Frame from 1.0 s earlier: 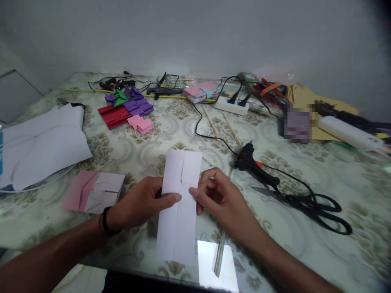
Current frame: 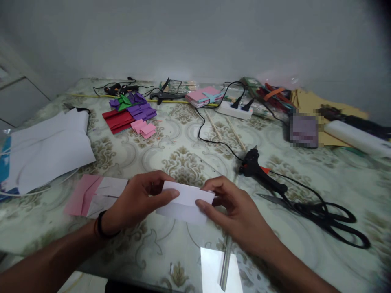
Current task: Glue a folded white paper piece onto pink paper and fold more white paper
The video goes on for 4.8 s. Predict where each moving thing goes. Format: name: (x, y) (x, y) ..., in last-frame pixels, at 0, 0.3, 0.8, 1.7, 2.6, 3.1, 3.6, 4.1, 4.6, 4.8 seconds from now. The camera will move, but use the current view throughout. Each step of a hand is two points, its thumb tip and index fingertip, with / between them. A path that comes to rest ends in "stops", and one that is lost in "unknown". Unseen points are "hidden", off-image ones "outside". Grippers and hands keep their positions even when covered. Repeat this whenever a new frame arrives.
folded white paper: (185, 203) (187, 199) (189, 216) (180, 222) (187, 201) (175, 208) (178, 219) (187, 213) (183, 231) (182, 229)
left hand: (178, 191)/(175, 191) (176, 190)/(173, 189) (183, 211)/(175, 216) (184, 209)/(172, 218) (184, 207)/(185, 194) (174, 182)/(176, 180) (176, 185)/(181, 186) (185, 201)/(182, 204) (185, 209)/(183, 212) (184, 203)/(183, 208)
right hand: (197, 199)/(201, 194) (199, 192)/(205, 204) (198, 196)/(198, 212) (189, 203)/(192, 220) (201, 186)/(199, 191) (195, 205)/(186, 190) (193, 213)/(186, 192) (194, 198)/(199, 210) (193, 199)/(195, 206) (190, 200)/(194, 211)

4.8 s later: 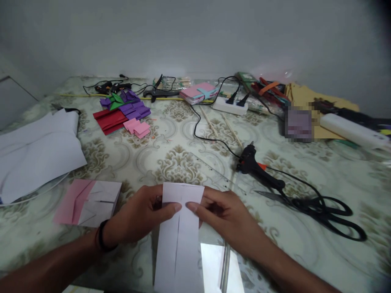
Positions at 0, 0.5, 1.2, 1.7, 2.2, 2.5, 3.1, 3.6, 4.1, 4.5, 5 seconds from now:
folded white paper: (179, 234) (186, 246) (181, 231) (172, 238) (173, 236) (173, 237) (171, 242) (170, 240) (170, 238) (164, 241) (162, 232)
left hand: (180, 206)/(179, 211) (171, 198)/(186, 208) (178, 200)/(178, 176) (180, 218)/(183, 201) (181, 213)/(164, 224) (180, 214)/(160, 225) (181, 218)/(160, 224) (182, 216)/(159, 225) (183, 212)/(163, 222) (182, 219)/(172, 223) (180, 210)/(171, 217)
right hand: (187, 203)/(190, 215) (203, 201)/(191, 208) (190, 201)/(187, 181) (184, 208)/(191, 218) (185, 204)/(192, 213) (184, 204)/(190, 214) (182, 208)/(187, 218) (184, 205)/(191, 217) (183, 208)/(196, 220) (184, 205)/(194, 220) (182, 206)/(203, 226)

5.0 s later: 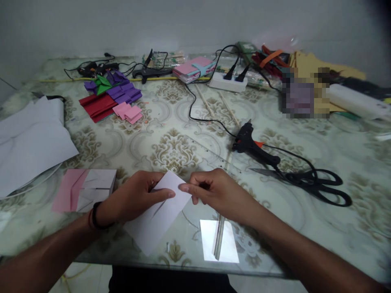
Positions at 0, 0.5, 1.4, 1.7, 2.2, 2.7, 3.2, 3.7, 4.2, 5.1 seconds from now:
folded white paper: (158, 212) (159, 212) (165, 214) (168, 212) (168, 210) (158, 216) (162, 212) (164, 217) (164, 223) (160, 225)
left hand: (174, 191)/(167, 198) (176, 190)/(172, 196) (175, 187)/(172, 190) (175, 182)/(173, 185) (175, 186)/(174, 193) (174, 192)/(168, 202) (175, 188)/(154, 203) (176, 196)/(152, 205) (176, 196)/(153, 207) (171, 190)/(147, 206)
right hand: (176, 187)/(197, 204) (177, 182)/(201, 199) (179, 191)/(194, 202) (178, 188)/(190, 201) (178, 183)/(190, 204) (179, 187)/(192, 204) (178, 186)/(186, 197) (178, 187)/(187, 197) (178, 188)/(181, 195) (187, 196)/(188, 196)

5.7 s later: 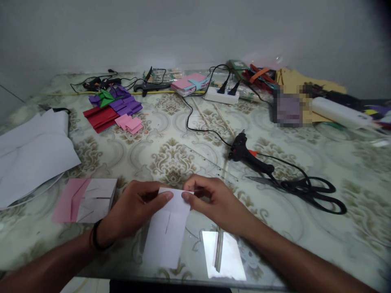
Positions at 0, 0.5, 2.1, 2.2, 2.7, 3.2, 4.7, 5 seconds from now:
folded white paper: (167, 227) (185, 236) (173, 198) (172, 198) (169, 199) (170, 205) (168, 208) (170, 211)
left hand: (171, 193)/(162, 205) (169, 199)/(168, 204) (169, 194)/(164, 191) (171, 196)/(167, 191) (173, 195)/(163, 202) (173, 195)/(160, 205) (171, 193)/(171, 200) (173, 199)/(165, 211)
right hand: (181, 194)/(185, 199) (184, 200)/(185, 205) (178, 211)/(189, 212) (179, 205)/(189, 205) (178, 196)/(184, 198) (178, 197)/(187, 207) (180, 191)/(186, 204) (179, 192)/(185, 206)

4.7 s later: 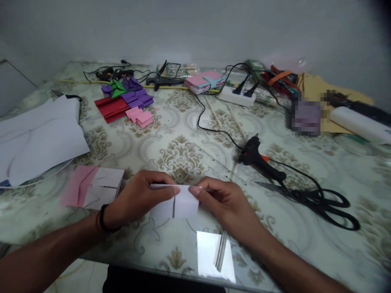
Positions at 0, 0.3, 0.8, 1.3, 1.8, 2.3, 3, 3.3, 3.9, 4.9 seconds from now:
folded white paper: (175, 203) (177, 206) (179, 209) (178, 206) (176, 207) (176, 201) (178, 191) (177, 190) (179, 191) (182, 198)
left hand: (179, 189)/(177, 196) (180, 195)/(171, 206) (182, 202)/(165, 209) (179, 197)/(160, 204) (181, 200)/(161, 206) (181, 195)/(170, 204) (180, 184)/(170, 196) (179, 181)/(168, 194) (179, 183)/(169, 195) (182, 192)/(172, 203)
right hand: (189, 188)/(193, 201) (187, 189)/(191, 203) (189, 188)/(186, 197) (188, 188)/(189, 200) (186, 191)/(189, 203) (186, 191)/(191, 205) (184, 197)/(192, 208) (182, 199)/(185, 209) (191, 187)/(194, 204) (198, 183)/(201, 195)

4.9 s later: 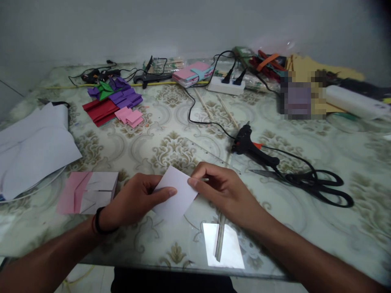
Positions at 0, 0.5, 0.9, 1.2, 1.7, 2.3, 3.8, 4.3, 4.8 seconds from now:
folded white paper: (175, 195) (174, 201) (175, 208) (177, 209) (178, 210) (180, 213) (174, 206) (184, 221) (174, 210)
left hand: (175, 189)/(167, 200) (179, 195)/(161, 207) (178, 200)/(160, 211) (178, 194)/(159, 210) (180, 196)/(156, 208) (178, 199)/(158, 212) (176, 196)/(170, 205) (180, 204)/(161, 219) (172, 192)/(156, 209)
right hand: (187, 179)/(193, 190) (183, 183)/(189, 190) (180, 184)/(184, 189) (182, 186)/(188, 190) (181, 188)/(185, 192) (179, 194)/(183, 198) (185, 195)/(186, 196) (183, 201)/(192, 207) (183, 202)/(192, 206)

